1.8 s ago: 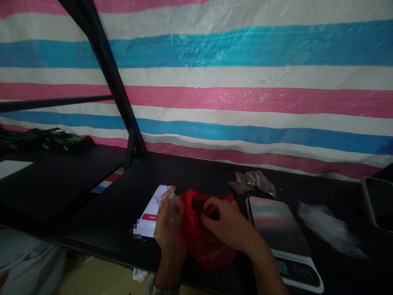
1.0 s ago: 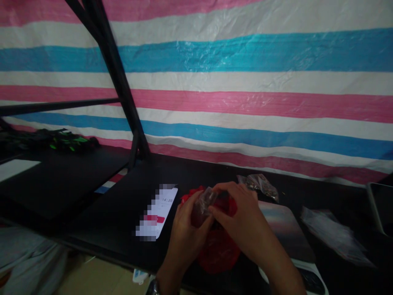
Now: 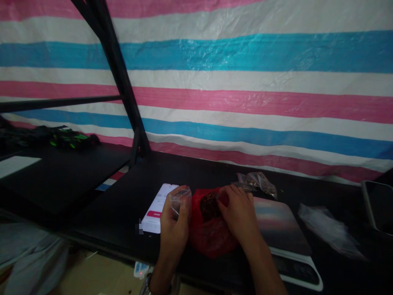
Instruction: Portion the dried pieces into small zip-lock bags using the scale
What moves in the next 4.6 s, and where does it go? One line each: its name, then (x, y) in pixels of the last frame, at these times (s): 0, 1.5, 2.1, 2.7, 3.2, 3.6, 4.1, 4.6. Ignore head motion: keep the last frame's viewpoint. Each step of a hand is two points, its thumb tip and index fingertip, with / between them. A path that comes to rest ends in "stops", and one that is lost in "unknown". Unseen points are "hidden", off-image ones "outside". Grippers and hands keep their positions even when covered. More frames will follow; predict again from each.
red plastic bag of dried pieces: (211, 224) (215, 223) (214, 224) (214, 229) (223, 224) (227, 208) (221, 216) (219, 219)
small clear zip-lock bag: (180, 202) (185, 213) (187, 211) (198, 202) (197, 205) (190, 206) (193, 205) (193, 204)
small clear plastic scoop cup: (220, 199) hidden hidden hidden (238, 208) (243, 193) hidden hidden
left hand: (186, 193)/(185, 189) (177, 196)/(194, 194) (182, 196)/(198, 194) (211, 204)/(203, 194) (205, 208)/(205, 196) (200, 203)/(199, 193) (208, 207)/(208, 201) (210, 208)/(208, 197)
right hand: (222, 200)/(218, 196) (224, 209)/(225, 209) (217, 200)/(216, 205) (220, 211)/(221, 212) (236, 210)/(234, 207) (242, 198)/(245, 178) (231, 201)/(232, 193) (219, 205)/(216, 201)

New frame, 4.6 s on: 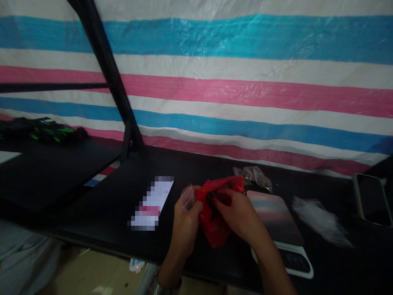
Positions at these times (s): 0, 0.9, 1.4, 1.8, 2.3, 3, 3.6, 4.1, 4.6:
small clear zip-lock bag: (187, 198) (187, 196) (178, 196) (180, 196) (181, 199) (192, 202) stops
small clear plastic scoop cup: hidden (216, 202) (211, 201) (212, 202) (212, 202) (217, 193) (206, 196) (200, 194) (205, 186)
left hand: (205, 202)/(203, 191) (205, 205)/(205, 194) (197, 205)/(196, 191) (196, 203)/(194, 193) (199, 203)/(197, 198) (207, 200)/(200, 193) (201, 202)/(203, 197) (202, 201)/(199, 192) (204, 201)/(200, 194)
right hand: (214, 199)/(211, 195) (221, 195)/(220, 192) (216, 198)/(211, 194) (223, 202)/(218, 195) (215, 205)/(211, 203) (221, 191)/(214, 189) (207, 200)/(202, 191) (202, 204)/(197, 187) (207, 194)/(208, 180)

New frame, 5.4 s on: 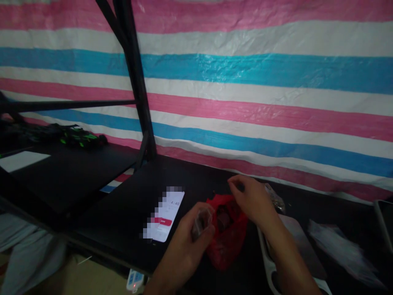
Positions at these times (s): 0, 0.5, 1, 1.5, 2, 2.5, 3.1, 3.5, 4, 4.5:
red plastic bag of dried pieces: (227, 231) (227, 231) (227, 231) (227, 231) (227, 231) (227, 231) (227, 231) (227, 231) (232, 224) (227, 211)
small clear zip-lock bag: (201, 224) (201, 222) (199, 217) (204, 216) (202, 217) (199, 212) (236, 224) (281, 226) hidden hidden
left hand: (214, 222)/(215, 219) (205, 224)/(211, 214) (208, 211)/(207, 205) (205, 217)/(210, 207) (201, 220)/(206, 209) (202, 208)/(205, 198) (240, 225)/(232, 198) (237, 224)/(232, 197) (214, 216)/(211, 200) (197, 210)/(195, 194)
right hand: (230, 184)/(226, 184) (222, 187)/(216, 186) (250, 196)/(242, 194) (210, 184)/(211, 184) (216, 189)/(212, 189) (255, 190)/(243, 188) (252, 247)/(242, 212) (291, 220)/(282, 216) (255, 215)/(254, 201) (258, 210)/(250, 195)

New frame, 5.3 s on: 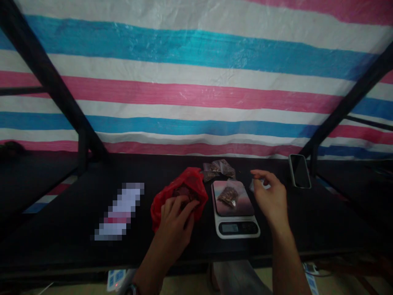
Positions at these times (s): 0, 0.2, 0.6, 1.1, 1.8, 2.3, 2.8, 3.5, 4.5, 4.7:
small clear zip-lock bag: (228, 197) (228, 197) (227, 198) (196, 222) (172, 216) (173, 207) (173, 205) (169, 205) (236, 198) (237, 196)
small clear plastic scoop cup: (184, 193) (184, 193) (184, 193) (184, 193) (192, 198) (190, 194) (180, 196) (177, 191) (189, 196) (189, 196)
left hand: (187, 211)/(198, 202) (191, 206)/(200, 196) (189, 211)/(200, 205) (204, 211)/(191, 196) (175, 211)/(177, 204) (176, 202)/(174, 196) (182, 202)/(180, 195) (179, 197)/(179, 194) (182, 207)/(173, 195) (176, 208)/(172, 198)
right hand: (256, 179)/(249, 172) (245, 182)/(239, 178) (236, 180)/(232, 175) (197, 203)/(186, 199) (191, 199)/(186, 197) (191, 189)/(192, 186) (180, 203)/(171, 192) (178, 196)/(177, 184) (244, 176)/(241, 178) (253, 175)/(248, 177)

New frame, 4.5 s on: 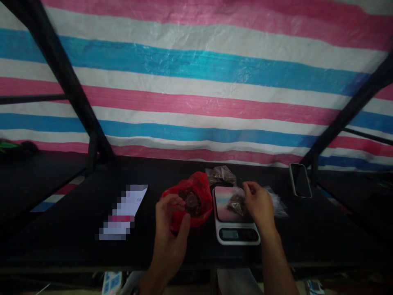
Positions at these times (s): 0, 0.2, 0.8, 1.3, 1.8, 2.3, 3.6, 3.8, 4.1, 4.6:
small clear zip-lock bag: (237, 204) (238, 203) (238, 203) (238, 203) (238, 204) (204, 227) (163, 210) (169, 211) stops
small clear plastic scoop cup: (192, 201) (192, 201) (192, 201) (192, 201) (192, 201) (192, 201) (187, 198) (186, 195) (178, 195) (176, 201)
left hand: (185, 210)/(178, 198) (179, 210)/(176, 201) (177, 221)/(184, 218) (177, 223)/(184, 219) (178, 217)/(185, 215) (213, 228)/(208, 206) (171, 205)/(171, 208) (175, 206)/(172, 200) stops
right hand: (245, 183)/(242, 185) (254, 182)/(249, 184) (253, 181)/(247, 183) (244, 188)/(241, 190) (241, 189)/(239, 192) (207, 207)/(207, 215) (182, 194)/(185, 195) (183, 187)/(188, 187) (170, 198)/(174, 188) (169, 206)/(162, 196)

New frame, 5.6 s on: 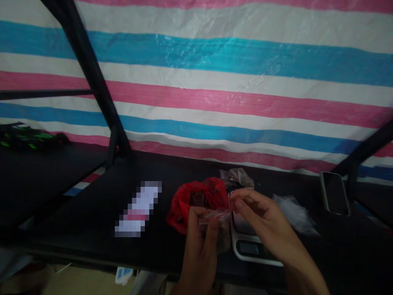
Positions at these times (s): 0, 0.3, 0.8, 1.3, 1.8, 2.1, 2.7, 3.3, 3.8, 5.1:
small clear zip-lock bag: (217, 229) (225, 230) (253, 213) (253, 213) (251, 212) (252, 205) (210, 214) (206, 209) (205, 206) (249, 177)
left hand: (212, 213)/(208, 220) (220, 214)/(217, 215) (217, 205)/(218, 206) (212, 211)/(217, 213) (195, 221)/(196, 223) (205, 217)/(205, 214) (202, 198)/(204, 206) (203, 198)/(204, 201) (205, 198)/(207, 203) (184, 209)/(192, 209)
right hand: (229, 202)/(225, 203) (235, 210)/(235, 215) (271, 190)/(266, 191) (267, 186)/(259, 193) (258, 193)/(255, 195) (257, 194)/(254, 199) (212, 200)/(213, 193) (206, 197)/(209, 188) (202, 197)/(205, 191) (271, 169)/(270, 171)

